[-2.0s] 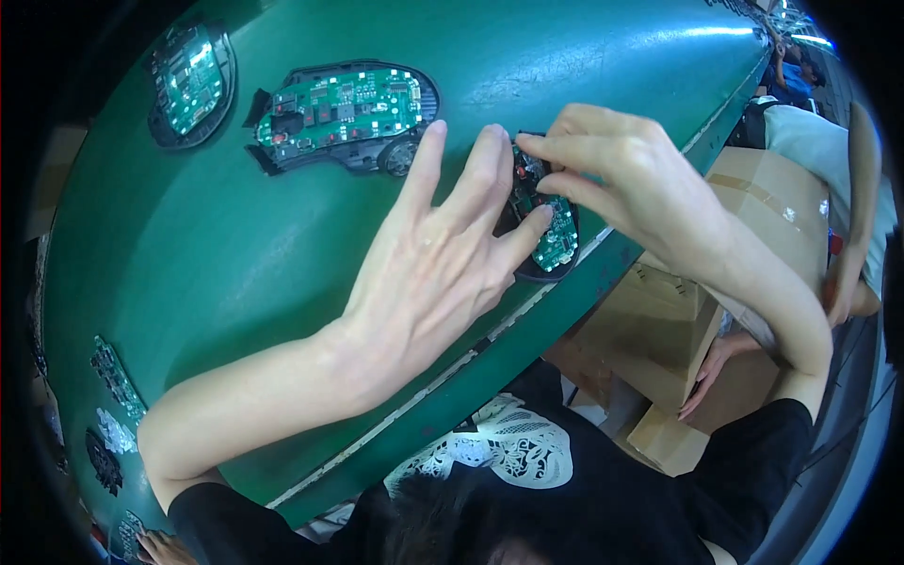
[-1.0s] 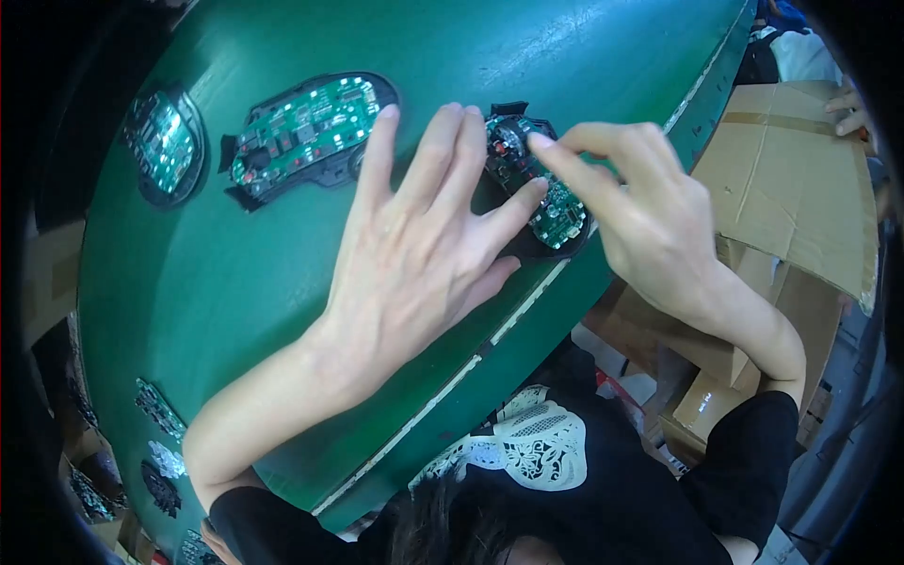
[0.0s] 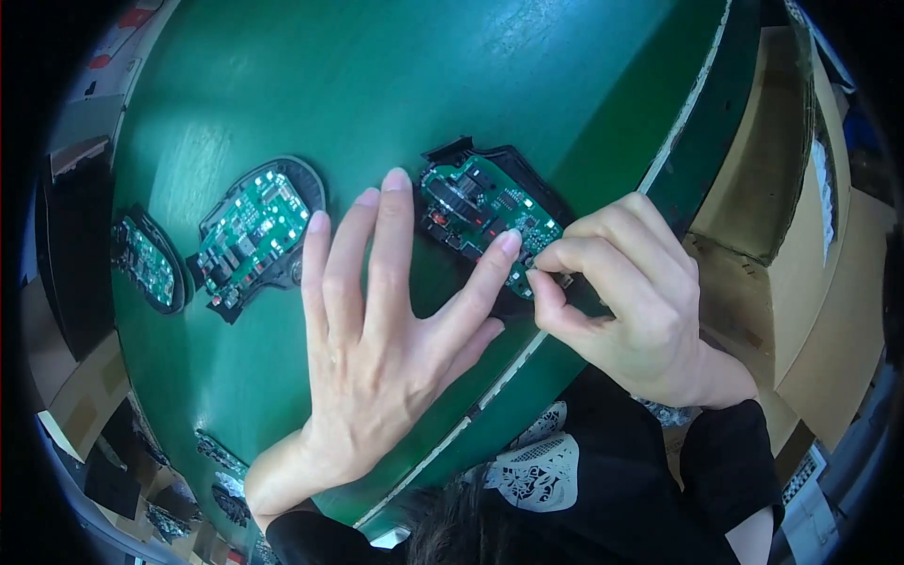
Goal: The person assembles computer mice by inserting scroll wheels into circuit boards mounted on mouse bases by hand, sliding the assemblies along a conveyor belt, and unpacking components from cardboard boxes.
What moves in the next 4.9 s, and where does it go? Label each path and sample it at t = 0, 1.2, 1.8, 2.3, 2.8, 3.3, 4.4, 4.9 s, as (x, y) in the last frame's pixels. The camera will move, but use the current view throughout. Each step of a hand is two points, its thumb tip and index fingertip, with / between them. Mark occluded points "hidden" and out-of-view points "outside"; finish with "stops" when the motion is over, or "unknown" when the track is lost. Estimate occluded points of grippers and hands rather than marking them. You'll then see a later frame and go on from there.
black mouse base with green circuit board: (494, 226) outside outside stops
black mouse base with green circuit board: (257, 236) (257, 236) (262, 200) (397, 317) (425, 354) (425, 319) (467, 319) (501, 331)
black and silver scroll wheel: (456, 201) outside hidden hidden hidden hidden hidden hidden
black and silver scroll wheel: (297, 268) (297, 268) (379, 246) (483, 225) (407, 304) hidden hidden hidden
left hand: (461, 323)/(499, 246) (227, 303)/(169, 238) (269, 253)/(215, 168) (348, 329)/(389, 294) (350, 401)/(362, 369) (386, 356)/(321, 253) (378, 227)/(399, 151) (383, 216)/(397, 150)
right hand: (548, 266)/(558, 264) (404, 60)/(390, 11) (340, 233)/(313, 186) (456, 268)/(454, 179) (415, 314)/(402, 263) (362, 275)/(389, 252) (730, 451)/(741, 450) (766, 467)/(778, 476)

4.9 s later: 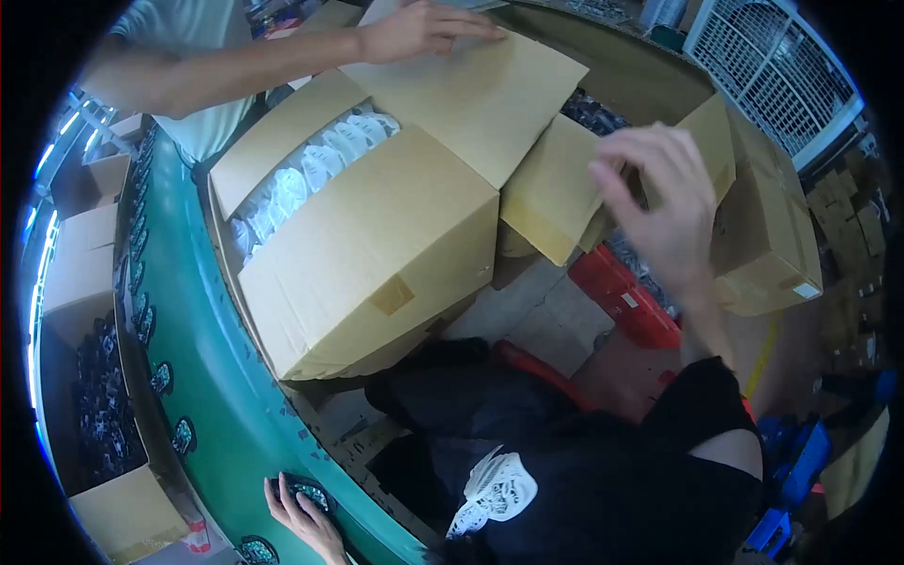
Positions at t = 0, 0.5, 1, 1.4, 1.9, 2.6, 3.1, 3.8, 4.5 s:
black mouse base with green circuit board: (302, 494) (307, 491) (313, 483) (315, 478) (311, 474) (302, 458) (302, 458) hidden hidden
open cardboard box of black parts: (600, 141) (622, 139) (614, 120) (583, 111) (573, 108) (571, 117) (602, 111) (585, 111) (602, 95)
left hand: (291, 495)/(274, 479) (284, 488)/(269, 470) (279, 486)/(268, 466) (278, 486)/(265, 467) (277, 481)/(265, 462) (265, 473)/(237, 460) (535, 221)/(578, 148) (491, 129)/(505, 122) (750, 237)/(776, 205)
right hand: (590, 176)/(604, 139) (603, 183)/(618, 150) (676, 114)/(682, 116) (660, 105)/(666, 108) (654, 114)/(664, 120) (615, 184)/(626, 156) (610, 228)/(623, 205) (565, 195)/(577, 182) (621, 156)/(626, 138)

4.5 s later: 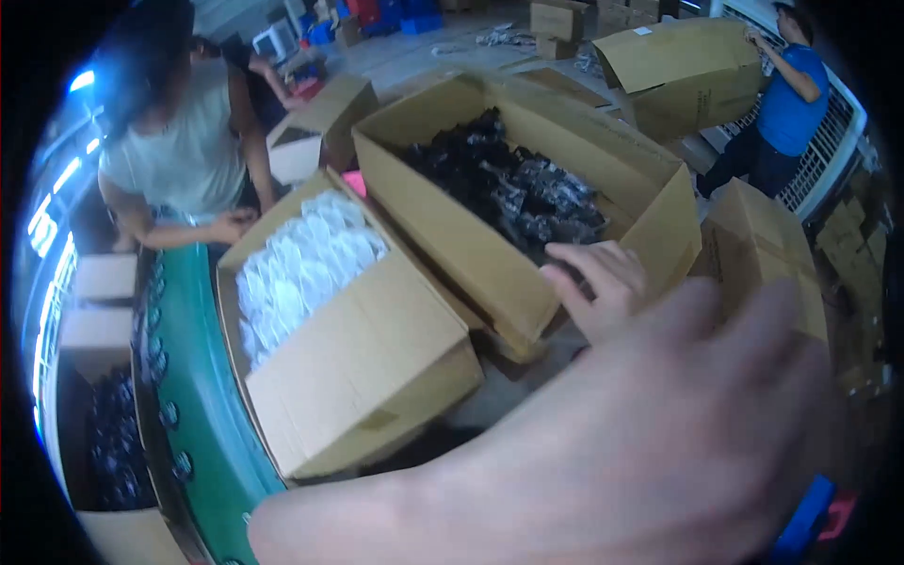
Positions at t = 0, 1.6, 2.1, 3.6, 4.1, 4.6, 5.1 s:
black mouse base with green circuit board: hidden (294, 475) (337, 540) (323, 531) (330, 544) (332, 547) (327, 539)
black and silver scroll wheel: hidden (251, 484) (291, 564) (285, 560) outside outside (305, 564)
left hand: (667, 414)/(724, 359) (311, 519)/(281, 500) outside outside/(301, 560) outside outside outside/(305, 564)
right hand: (543, 274)/(550, 249) (254, 485)/(247, 491) (293, 557)/outside (292, 549)/(272, 560) (308, 543)/(296, 549) (325, 551)/(308, 552) (318, 545)/(303, 547)

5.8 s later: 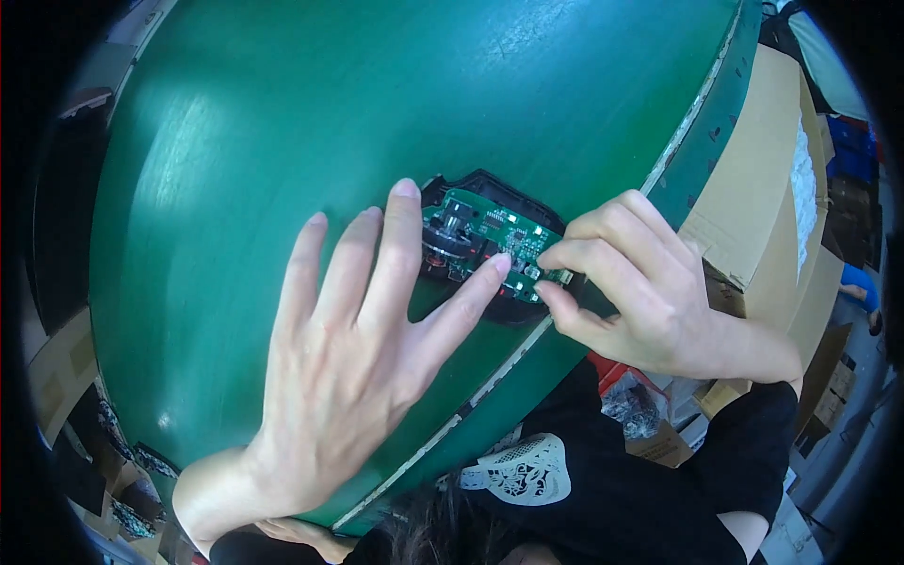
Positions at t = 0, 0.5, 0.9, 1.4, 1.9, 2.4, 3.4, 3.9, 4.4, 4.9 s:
black mouse base with green circuit board: (492, 246) (494, 237) (483, 202) (495, 199) (575, 21) outside hidden hidden hidden hidden
black mouse base with green circuit board: (236, 27) (236, 27) (236, 27) (236, 27) outside (295, 294) (294, 314) stops
black and silver scroll wheel: (446, 243) (460, 226) (439, 190) (452, 178) outside hidden hidden hidden hidden hidden
left hand: (406, 324)/(491, 261) (418, 303)/(490, 249) (386, 255)/(479, 210) (417, 255)/(498, 203) outside (349, 350)/(327, 277) (120, 112)/(116, 86) unknown
right hand: (559, 284)/(557, 261) (554, 263)/(557, 255) (553, 222)/(549, 216) (554, 241)/(558, 222) (576, 98)/(605, 56) outside (552, 454)/(494, 438) (680, 304)/(668, 257) (526, 313)/(504, 299) (404, 366)/(353, 342)

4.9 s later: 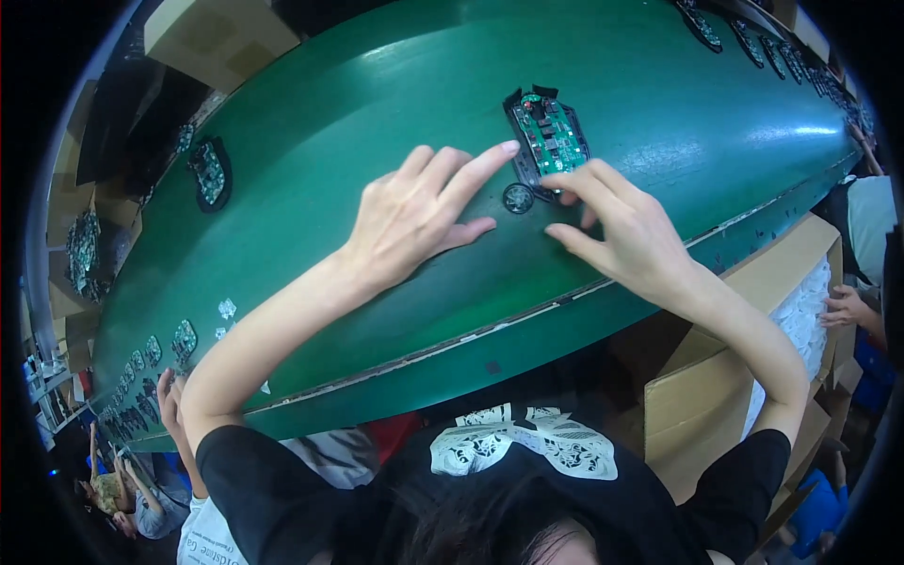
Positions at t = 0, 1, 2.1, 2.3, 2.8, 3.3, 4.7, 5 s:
black mouse base with green circuit board: (548, 138) (586, 197) (587, 196) (586, 199) (586, 200) (590, 204) (664, 3) (664, 3)
black mouse base with green circuit board: (209, 174) (209, 174) (209, 174) (209, 174) (209, 174) (209, 174) (234, 145) (241, 141)
black and silver scroll wheel: (518, 198) (587, 159) (580, 168) (563, 191) (562, 198) (565, 199) hidden hidden
black and silver scroll wheel: hidden (445, 204) (445, 204) (445, 204) (445, 204) (445, 204) (445, 204) (515, 167)
left hand: (474, 224)/(511, 145) (525, 240)/(578, 202) (534, 230)/(586, 199) (517, 236)/(580, 212) (519, 232)/(589, 216) (524, 229)/(594, 217) (244, 178)/(236, 123) (254, 184)/(250, 130)
right hand: (556, 231)/(548, 186) (593, 184)/(580, 142) (615, 189)/(588, 145) (644, 209)/(638, 183) (613, 244)/(622, 232) (625, 252)/(629, 233) (646, 52)/(642, 19) (515, 199)/(490, 158)

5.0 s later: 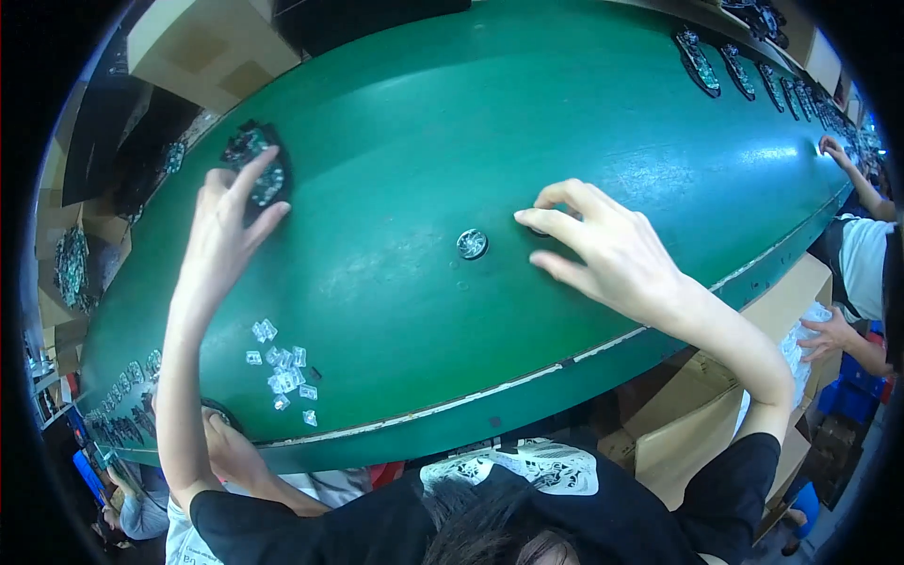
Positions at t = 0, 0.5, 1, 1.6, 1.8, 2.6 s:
black mouse base with green circuit board: (258, 164) (556, 151) (596, 245) (608, 245) (610, 245) (599, 277)
black and silver scroll wheel: (541, 223) (702, 216) (602, 214) (605, 212) (606, 213) (566, 272)
left hand: (269, 209)/(267, 150) (550, 211)/(570, 162) (540, 296)/(589, 240) (549, 297)/(601, 247) (554, 298)/(604, 247) (535, 301)/(611, 277)
right hand: (540, 258)/(522, 217) (693, 229)/(687, 201) (603, 228)/(609, 195) (633, 230)/(607, 175) (631, 241)/(610, 192) (636, 309)/(650, 291)

